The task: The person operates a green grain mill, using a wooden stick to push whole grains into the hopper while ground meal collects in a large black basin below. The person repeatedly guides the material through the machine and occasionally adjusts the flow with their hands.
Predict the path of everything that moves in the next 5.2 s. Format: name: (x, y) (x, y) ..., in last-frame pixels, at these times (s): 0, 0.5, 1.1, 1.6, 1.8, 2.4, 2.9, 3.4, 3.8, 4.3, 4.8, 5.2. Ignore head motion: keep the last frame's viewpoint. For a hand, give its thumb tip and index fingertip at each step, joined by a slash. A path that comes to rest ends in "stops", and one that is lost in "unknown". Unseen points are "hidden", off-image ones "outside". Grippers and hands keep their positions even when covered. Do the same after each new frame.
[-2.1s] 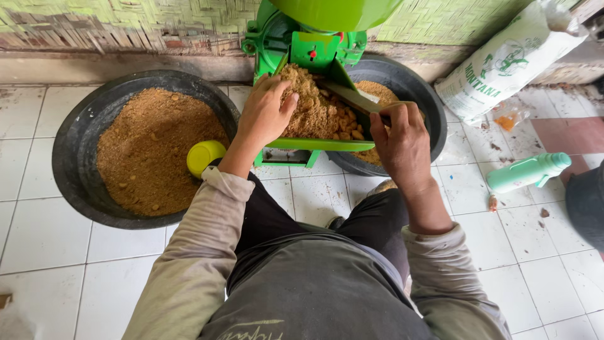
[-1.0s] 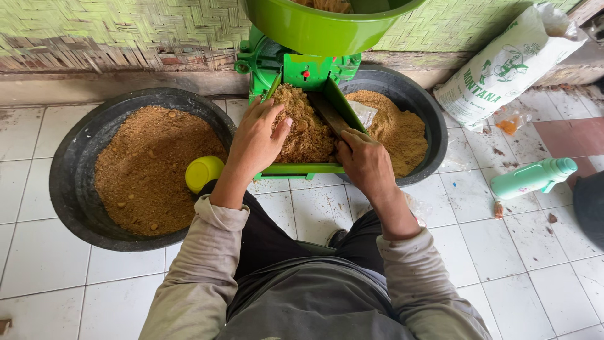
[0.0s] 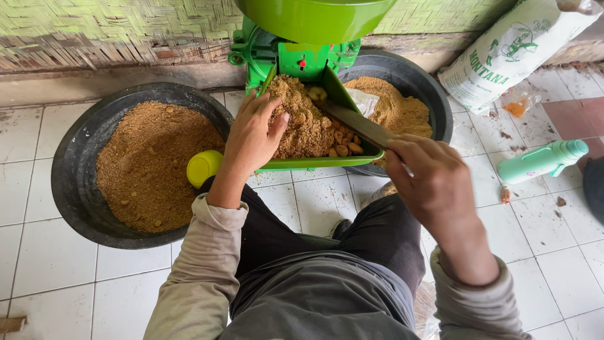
flat wooden stick: (359, 123) (346, 117) (352, 115) (340, 111) (351, 117) (340, 115) (332, 109) (334, 111) (341, 113) (376, 118) (375, 122) (369, 123)
right hand: (390, 154)/(393, 144) (371, 152)/(374, 141) (375, 145)/(380, 140) (357, 142)/(360, 131) (376, 156)/(380, 144) (357, 151)/(359, 140) (344, 143)/(345, 131) (350, 146)/(350, 134) (360, 148)/(362, 138) (428, 132)/(430, 129) (406, 132)/(413, 130) (407, 141)/(413, 139)

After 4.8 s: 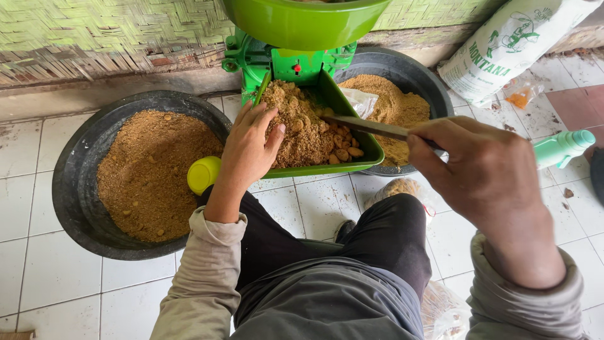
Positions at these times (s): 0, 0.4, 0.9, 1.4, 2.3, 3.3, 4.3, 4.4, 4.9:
flat wooden stick: (374, 127) (368, 128) (357, 124) (343, 119) (333, 114) (326, 110) (334, 113) (343, 116) (353, 118)
right hand: (407, 137)/(414, 135) (408, 146)/(415, 144) (383, 152)/(387, 143) (369, 156)/(370, 143) (351, 151)/(351, 137) (337, 141)/(337, 129) (355, 145)/(354, 135) (367, 143)/(369, 135) (377, 138)/(382, 130)

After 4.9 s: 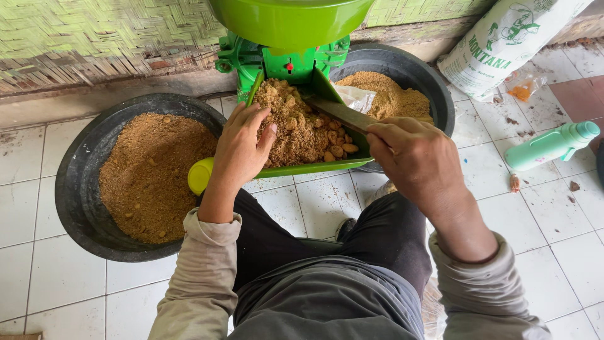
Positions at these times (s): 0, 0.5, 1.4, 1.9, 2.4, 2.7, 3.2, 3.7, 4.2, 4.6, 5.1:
flat wooden stick: (345, 114) (347, 117) (334, 110) (341, 116) (329, 113) (327, 112) (328, 114) (333, 112) (337, 110) (362, 103) (350, 118)
left hand: (273, 126)/(265, 109) (274, 127)/(266, 109) (275, 128)/(266, 111) (276, 129)/(268, 111) (274, 128)/(266, 111) (272, 90)/(263, 96) (298, 84)/(294, 86) (284, 71)/(280, 74) (171, 133)/(177, 139) (174, 320)/(163, 320) (176, 178)/(151, 162)
right hand: (370, 133)/(374, 126) (372, 141)/(376, 133) (351, 134)/(354, 124) (365, 142)/(367, 131) (348, 149)/(348, 137) (346, 149)/(347, 137) (338, 150)/(340, 138) (347, 148)/(349, 137) (359, 142)/(361, 133) (413, 138)/(416, 127) (380, 145)/(385, 133)

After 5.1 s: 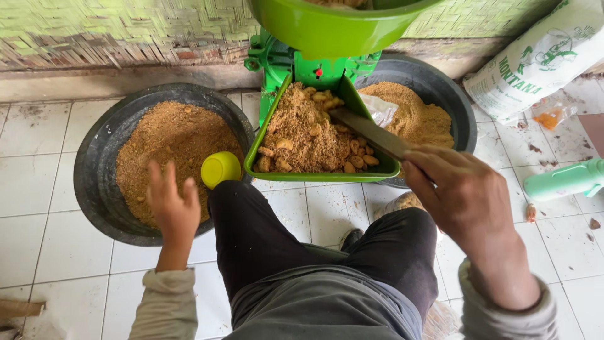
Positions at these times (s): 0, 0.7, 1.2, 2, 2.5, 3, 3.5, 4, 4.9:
flat wooden stick: (374, 133) (378, 121) (353, 122) (344, 117) (362, 123) (361, 124) (354, 120) (348, 119) (357, 121)
left hand: (191, 171)/(169, 152) (295, 120)/(281, 103) (299, 120)/(280, 101) (297, 120)/(279, 101) (297, 120)/(279, 101) (297, 120)/(281, 102) (298, 121)/(281, 102) (295, 121)/(279, 101) (287, 121)/(277, 103)
right hand: (402, 164)/(408, 152) (400, 139)/(406, 136) (371, 161)/(375, 149) (353, 156)/(356, 142) (387, 173)/(392, 159) (382, 163)/(386, 151) (374, 159)/(376, 147) (363, 163)/(366, 148) (379, 169)/(381, 153)

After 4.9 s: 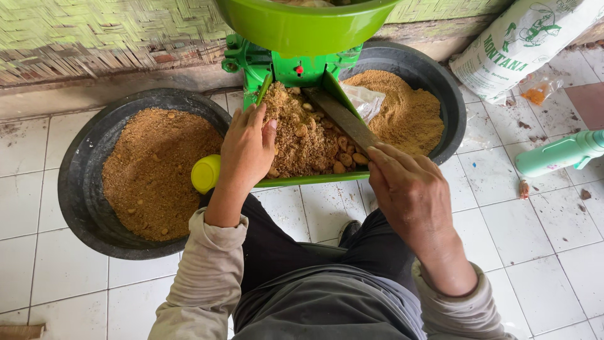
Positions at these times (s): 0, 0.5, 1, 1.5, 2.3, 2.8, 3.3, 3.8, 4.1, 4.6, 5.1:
flat wooden stick: (343, 118) (337, 122) (325, 113) (344, 120) (345, 122) (334, 117) (324, 112) (342, 114) (376, 119) (361, 122) (342, 119)
left hand: (273, 121)/(261, 103) (272, 121)/(261, 102) (271, 120)/(259, 103) (270, 121)/(259, 103) (271, 120)/(261, 102) (270, 122)/(260, 104) (263, 124)/(254, 107) (260, 128)/(251, 110) (263, 129)/(253, 111) (268, 131)/(259, 112) (273, 131)/(264, 113)
right hand: (370, 165)/(370, 149) (363, 164)/(364, 148) (343, 153)/(341, 138) (372, 161)/(373, 149) (373, 156)/(375, 142) (356, 160)/(356, 148) (337, 154)/(336, 140) (360, 161)/(361, 144) (420, 163)/(422, 148) (395, 163)/(396, 149) (365, 170)/(365, 155)

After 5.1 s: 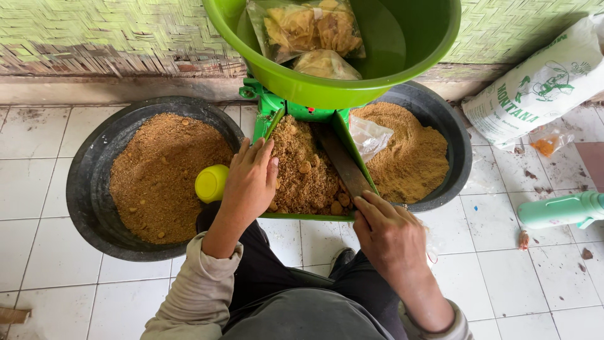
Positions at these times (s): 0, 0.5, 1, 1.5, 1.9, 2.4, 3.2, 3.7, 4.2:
flat wooden stick: (343, 161) (331, 156) (339, 160) (347, 163) (345, 164) (337, 159) (337, 157) (341, 157) (343, 160)
left hand: (276, 161)/(270, 141) (274, 161)/(268, 141) (273, 161)/(267, 141) (272, 161)/(267, 142) (271, 161)/(267, 141) (271, 162)/(266, 142) (271, 113)/(272, 112) (289, 102)/(295, 95) (283, 111)/(289, 103)
right hand: (359, 214)/(360, 199) (339, 201)/(341, 186) (353, 206)/(354, 193) (372, 210)/(373, 192) (372, 215)/(372, 197) (362, 213)/(362, 195) (360, 201)/(361, 187) (372, 202)/(371, 188) (370, 199)/(370, 187)

